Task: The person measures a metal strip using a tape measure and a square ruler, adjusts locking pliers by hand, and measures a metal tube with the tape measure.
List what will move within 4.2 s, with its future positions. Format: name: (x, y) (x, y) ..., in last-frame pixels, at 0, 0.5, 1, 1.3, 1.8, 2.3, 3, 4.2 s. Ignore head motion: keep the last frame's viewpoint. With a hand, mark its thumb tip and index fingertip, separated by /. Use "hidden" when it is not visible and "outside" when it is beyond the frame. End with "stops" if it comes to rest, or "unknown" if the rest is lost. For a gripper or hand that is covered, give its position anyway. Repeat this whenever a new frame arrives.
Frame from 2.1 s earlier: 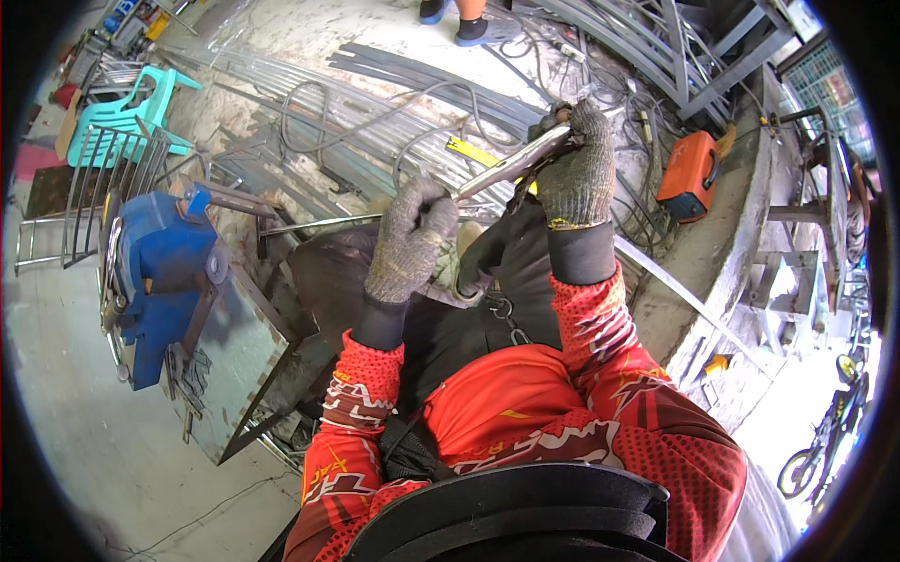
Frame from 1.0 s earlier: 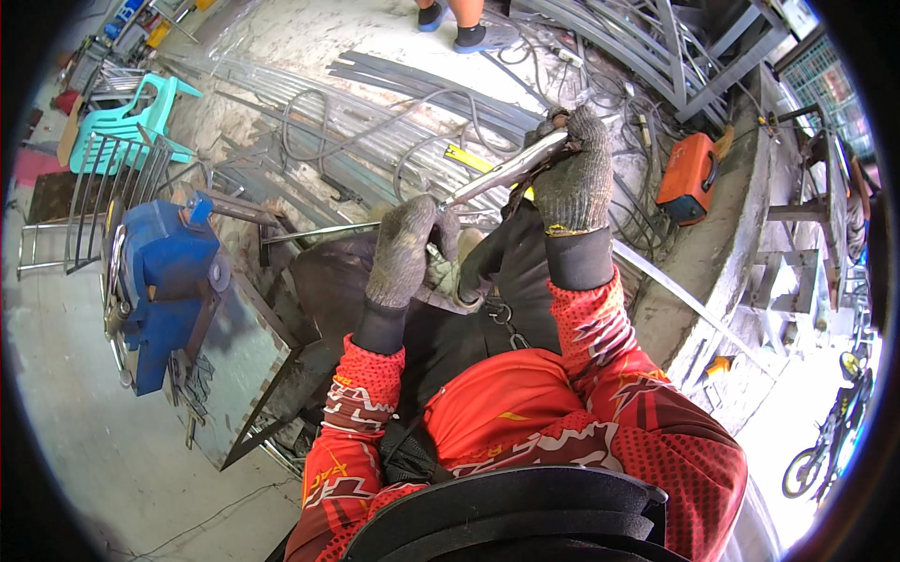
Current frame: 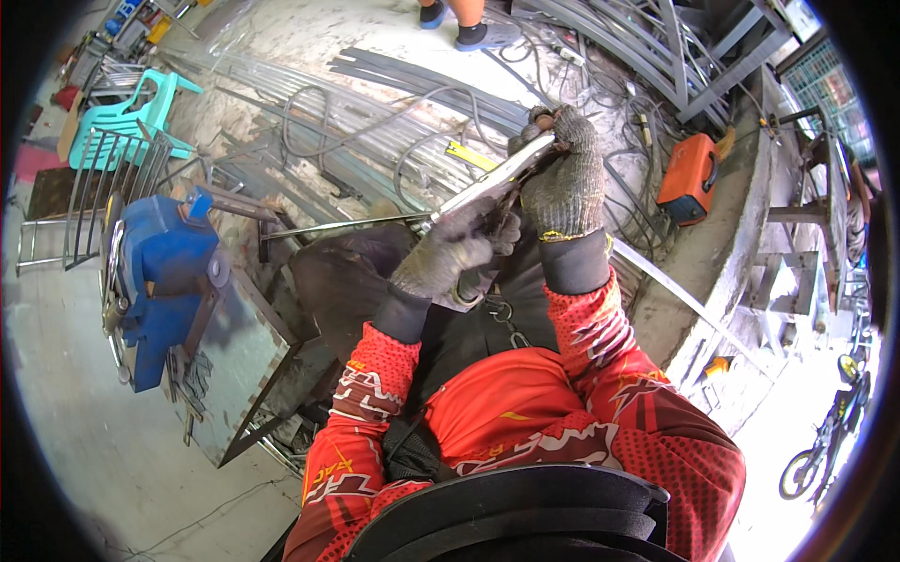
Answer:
silver locking pliers: (495, 178) (499, 172) (497, 174) (497, 184) (454, 216) (430, 211) (431, 202) (431, 204)
left hand: (485, 243)/(495, 190) (422, 192)/(450, 191) (402, 203)/(439, 198) (410, 198)/(464, 203) (447, 257)/(469, 239) (430, 257)/(437, 227) (429, 245)/(424, 234) (437, 241)/(424, 234)
right hand: (568, 118)/(560, 118) (542, 120)/(551, 112) (541, 119)/(552, 114) (535, 129)/(547, 120) (455, 185)/(459, 176) (431, 182)/(426, 187) (434, 172)/(427, 168) (433, 173)/(428, 164)

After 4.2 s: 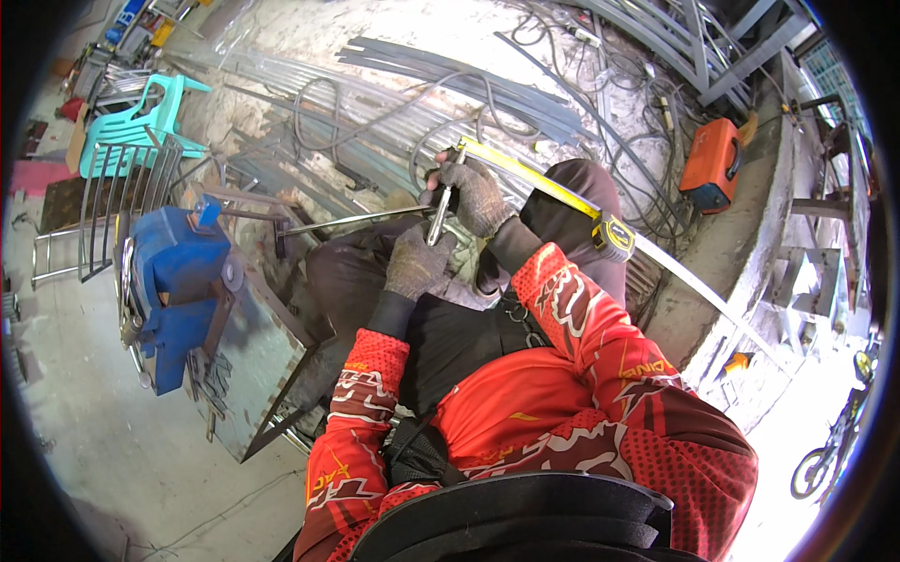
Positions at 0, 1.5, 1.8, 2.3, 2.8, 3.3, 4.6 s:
left hand: (452, 238)/(440, 230) (422, 274)/(412, 278) (427, 276)/(404, 276) (418, 276)/(410, 279) (447, 264)/(432, 224) (439, 262)/(444, 222) (457, 237)/(446, 235)

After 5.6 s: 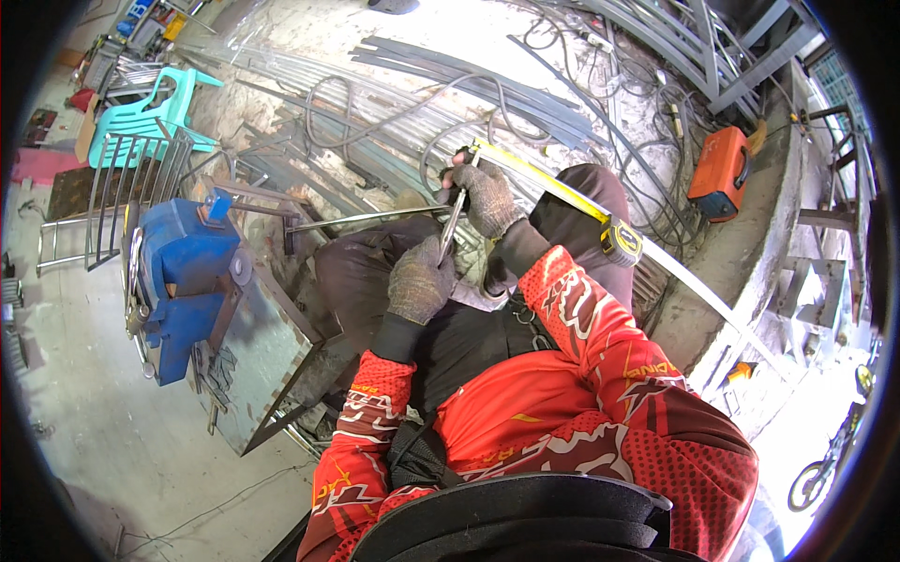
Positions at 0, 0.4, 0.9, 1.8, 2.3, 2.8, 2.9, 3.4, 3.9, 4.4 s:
left hand: (449, 259)/(439, 255) (446, 263)/(435, 258) (445, 258)/(435, 253) (406, 225)/(420, 239) (432, 277)/(427, 285) (461, 263)/(445, 216) (460, 261)/(453, 215) (453, 255)/(455, 222) (457, 250)/(448, 233) (460, 239)/(447, 229)

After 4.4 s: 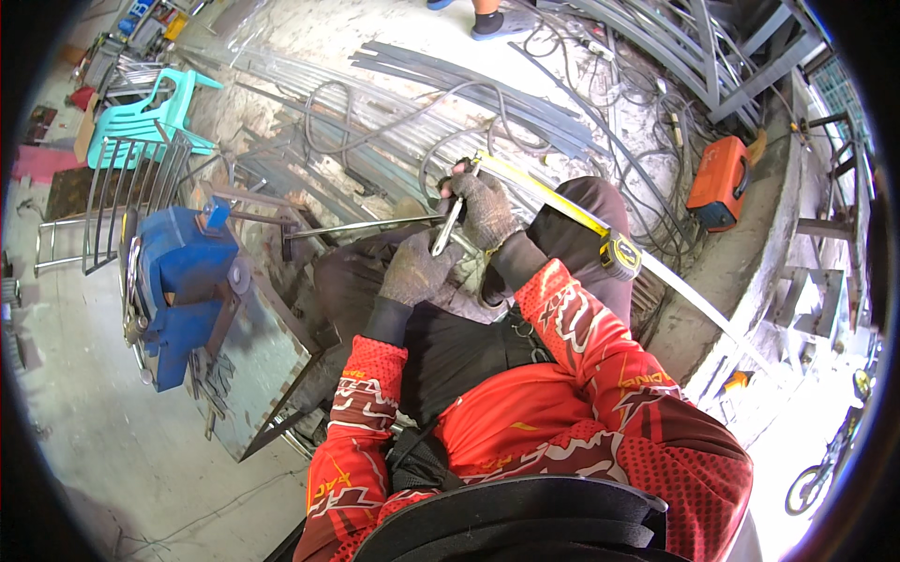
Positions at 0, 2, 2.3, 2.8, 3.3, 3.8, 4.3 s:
silver locking pliers: (453, 215) (455, 214) (453, 213) (454, 215) (463, 215) (467, 202) (471, 207)
left hand: (460, 251)/(446, 241) (443, 256)/(433, 246) (444, 253)/(436, 241) (462, 247)/(453, 239) (464, 239)/(451, 234) (455, 243)/(451, 213) (460, 246)/(455, 226)
right hand: (455, 178)/(455, 171) (459, 173)/(455, 168) (458, 173)/(452, 167) (455, 176)/(451, 172) (463, 180)/(460, 170) (434, 227)/(440, 220) (436, 228)/(446, 224)

